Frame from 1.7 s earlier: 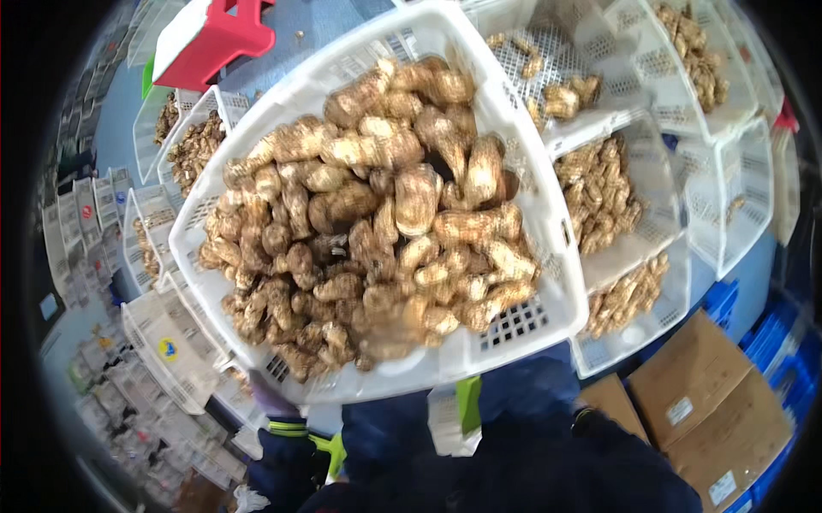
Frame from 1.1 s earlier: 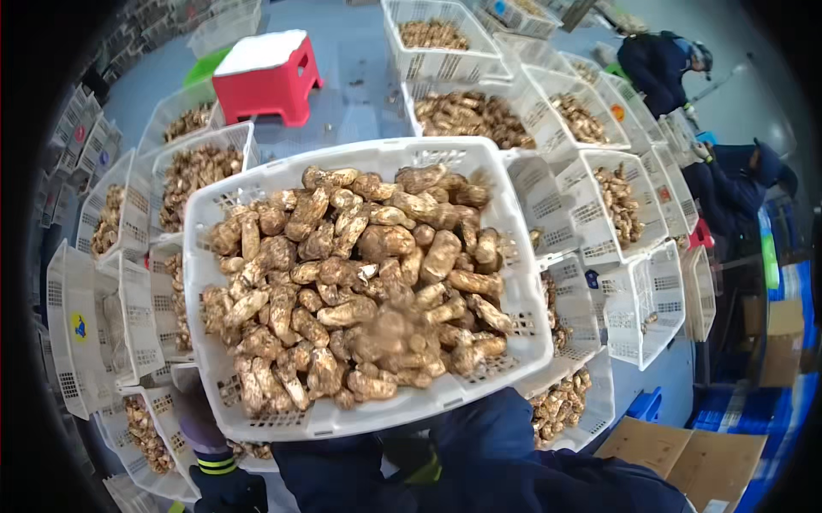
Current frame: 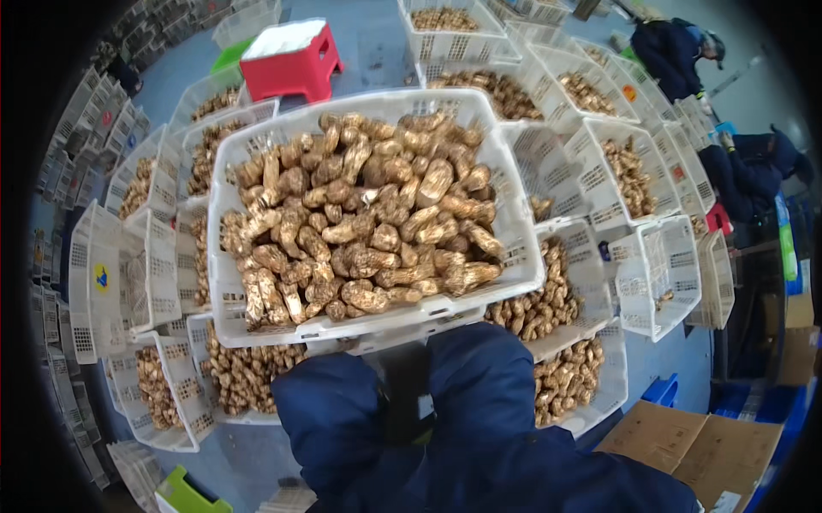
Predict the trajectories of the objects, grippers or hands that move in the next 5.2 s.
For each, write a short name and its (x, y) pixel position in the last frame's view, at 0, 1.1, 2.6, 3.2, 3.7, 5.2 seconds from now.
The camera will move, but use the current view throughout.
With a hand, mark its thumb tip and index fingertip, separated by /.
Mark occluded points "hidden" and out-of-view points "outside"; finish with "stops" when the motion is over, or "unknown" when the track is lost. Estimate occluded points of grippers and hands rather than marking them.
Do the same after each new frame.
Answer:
pale-stemmed matsutake mushroom: hidden hidden (385, 299) (376, 310) (463, 301) hidden
left hand: (272, 433)/(283, 433) (217, 415)/(210, 389) (387, 331)/(363, 285) (374, 337)/(382, 326) (235, 253)/(223, 226) (355, 358)/(357, 336)
right hand: (505, 429)/(509, 427) (526, 256)/(517, 216) (409, 306)/(391, 292) (386, 327)/(368, 285) (473, 312)/(460, 266) (383, 348)/(376, 362)

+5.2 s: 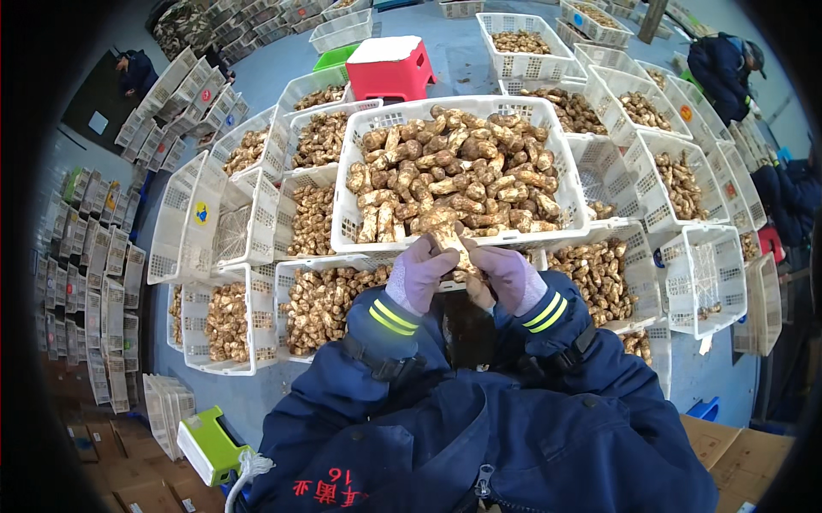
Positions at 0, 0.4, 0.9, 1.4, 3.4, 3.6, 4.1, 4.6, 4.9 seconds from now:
brown-capped matsutake mushroom: (450, 240) (491, 206) (636, 201) hidden hidden hidden hidden hidden hidden
slender matsutake mushroom: hidden hidden hidden hidden (459, 223) (469, 232) (521, 225) (537, 222) (634, 261)
left hand: (454, 257)/(456, 246) (505, 236)/(498, 229) (384, 206)/(368, 184) (389, 229)/(382, 200) (456, 248)/(449, 240) (430, 244)/(429, 235) (369, 212)/(367, 199) (370, 210)/(362, 192) (375, 215)/(372, 200)
right hand: (476, 256)/(467, 269) (493, 249)/(501, 209) (637, 192)/(628, 195) (609, 165)/(599, 153) (470, 242)/(471, 243) (480, 233)/(482, 237) (533, 229)/(522, 221) (548, 233)/(541, 205) (635, 267)/(634, 250)

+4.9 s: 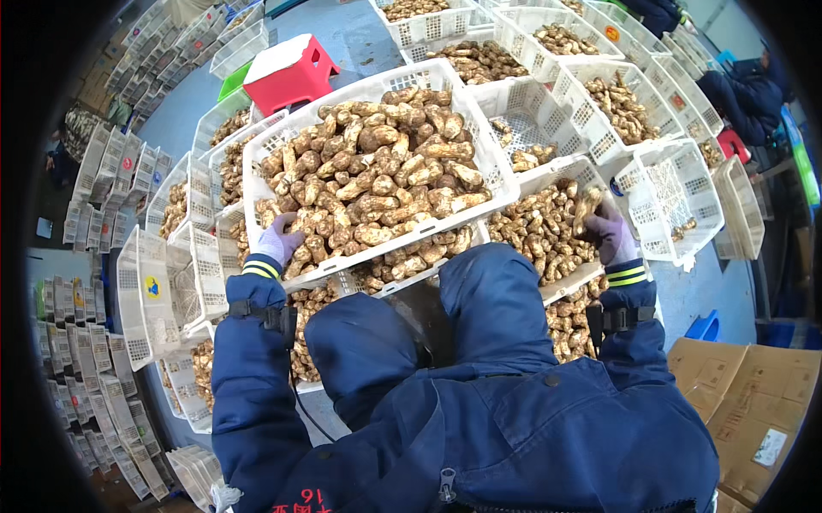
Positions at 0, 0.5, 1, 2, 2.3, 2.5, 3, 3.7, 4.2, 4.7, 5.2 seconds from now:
thick matsutake mushroom: hidden (324, 217) (405, 207) (516, 214) hidden hidden hidden hidden hidden hidden hidden
white-stemmed matsutake mushroom: hidden hidden hidden (302, 253) (305, 228) (337, 231) (394, 214) (400, 231) (367, 241) (247, 285) hidden
left hand: (305, 233)/(299, 218) (306, 221)/(326, 207) (415, 246)/(402, 212) (307, 262)/(296, 243) (294, 230)/(305, 219) (317, 212)/(349, 213) (355, 227)/(361, 222) (393, 264)/(375, 237) (360, 269)/(351, 241) (231, 294)/(238, 290) (220, 244)/(226, 238)
right hand: (590, 216)/(585, 196) (560, 225)/(554, 214) (485, 225)/(472, 211) (531, 221)/(506, 206) (616, 265)/(623, 256) (551, 223)/(547, 201) (409, 216)/(398, 214) (422, 221)/(409, 193) (418, 220)/(403, 190) (430, 210)/(423, 192) (425, 210)/(420, 193)

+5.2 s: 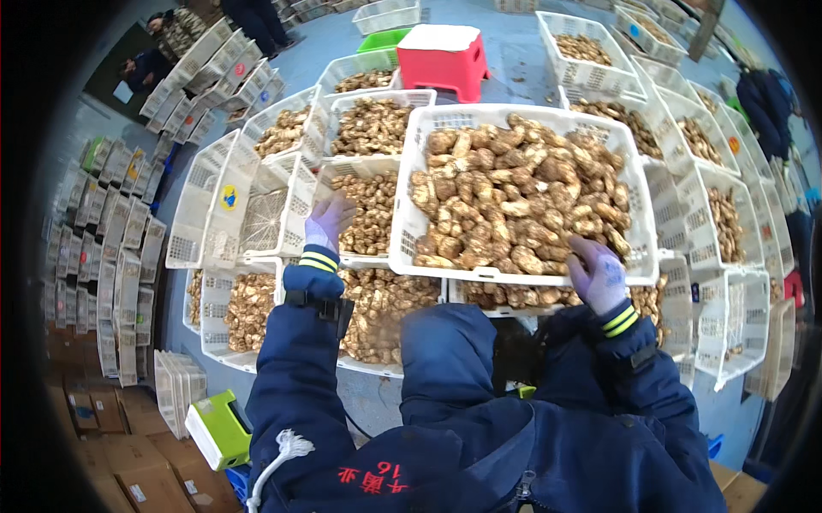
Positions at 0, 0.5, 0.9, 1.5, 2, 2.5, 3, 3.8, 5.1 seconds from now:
small brown matsutake mushroom: hidden (472, 196) (494, 225) (571, 263) hidden hidden hidden hidden hidden
tapered matsutake mushroom: hidden hidden hidden hidden (521, 192) (551, 225) (556, 260) (659, 255) hidden
round-capped matsutake mushroom: hidden hidden hidden hidden hidden hidden hidden (469, 164) (582, 252)
left hand: (340, 194)/(344, 190) (480, 205)/(463, 180) (488, 203)/(501, 207) (501, 254)/(500, 241) (513, 217)/(521, 193) (551, 218)/(553, 199) (550, 266)/(563, 232) (482, 196)/(476, 173) (559, 269)/(561, 280)
right hand: (576, 259)/(577, 241) (594, 262)/(593, 243) (578, 259)/(575, 235) (581, 262)/(569, 259) (675, 285)/(646, 271) (588, 270)/(586, 236) (577, 284)/(559, 291) (657, 276)/(649, 280) (583, 277)/(579, 268)

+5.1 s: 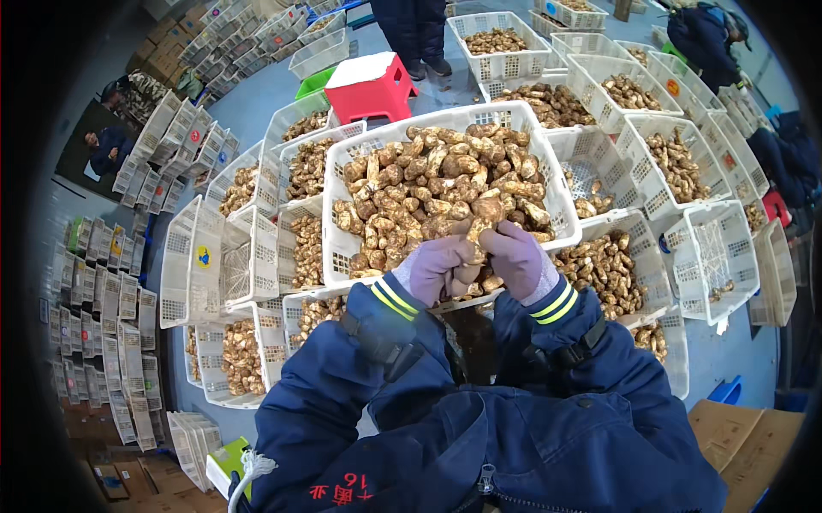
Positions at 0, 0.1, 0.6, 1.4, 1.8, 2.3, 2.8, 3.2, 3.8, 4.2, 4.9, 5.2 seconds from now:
round-capped matsutake mushroom: (482, 228) (489, 223) (590, 205) hidden hidden hidden hidden hidden hidden hidden hidden hidden
mottled matsutake mushroom: hidden hidden hidden (531, 202) (495, 230) (494, 236) (396, 241) (310, 275) (297, 259) (298, 264) (261, 268) hidden
long matsutake mushroom: hidden hidden hidden hidden hidden hidden hidden hidden hidden hidden (528, 221) (482, 245)
left hand: (463, 249)/(469, 259) (476, 251)/(488, 251) (436, 207)/(432, 195) (470, 246)/(475, 240) (468, 225)/(486, 226) (479, 250)/(491, 259) (392, 231)/(406, 240) (303, 278)/(315, 285) (291, 276)/(300, 273) (302, 283)/(284, 259) (255, 274)/(264, 266) (353, 267)/(360, 244)
right hand: (487, 251)/(481, 244) (492, 242)/(487, 234) (604, 205)/(603, 201) (545, 206)/(543, 193) (519, 235)/(505, 208) (511, 242)/(497, 203) (511, 240)/(513, 232) (519, 242)/(521, 239) (533, 238)/(525, 231) (534, 233)/(522, 223) (542, 210)/(532, 202) (514, 232)/(497, 209)

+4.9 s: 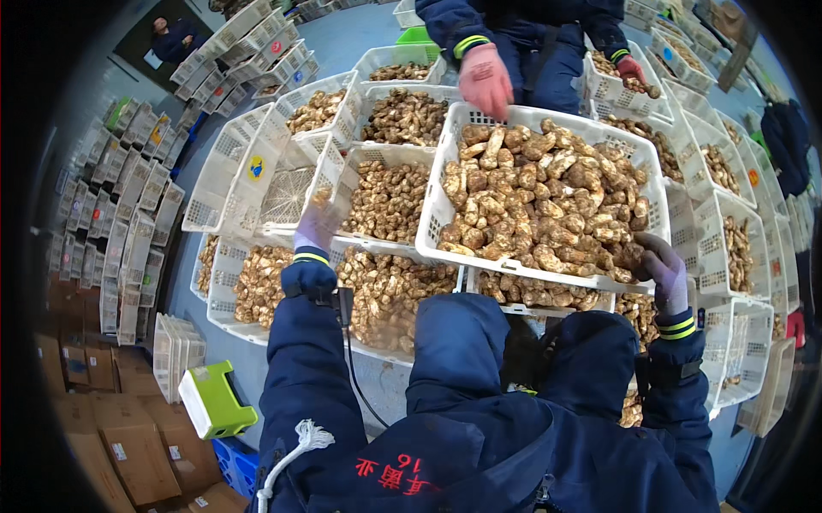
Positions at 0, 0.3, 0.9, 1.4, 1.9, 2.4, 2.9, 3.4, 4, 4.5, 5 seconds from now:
long matsutake mushroom: (629, 258) (597, 267) (592, 270) (563, 275) (595, 267) (589, 278) (673, 261) hidden hidden hidden hidden
left hand: (313, 204)/(324, 199) (463, 241)/(470, 217) (570, 292)/(570, 310) (550, 299)/(547, 321) (573, 287)/(575, 297) (568, 278)/(585, 294) (393, 216)/(402, 209) (347, 219)/(334, 213) (358, 204)/(344, 202) (363, 192)/(351, 185) (367, 198)/(355, 187)
right hand: (647, 253)/(637, 241) (632, 268)/(620, 239) (635, 276)/(609, 249) (567, 278)/(563, 281) (588, 272)/(585, 268) (583, 279)/(588, 280) (678, 267)/(673, 273) (668, 255)/(679, 233) (678, 274)/(699, 259) (691, 284)/(713, 264) (698, 289)/(717, 268)

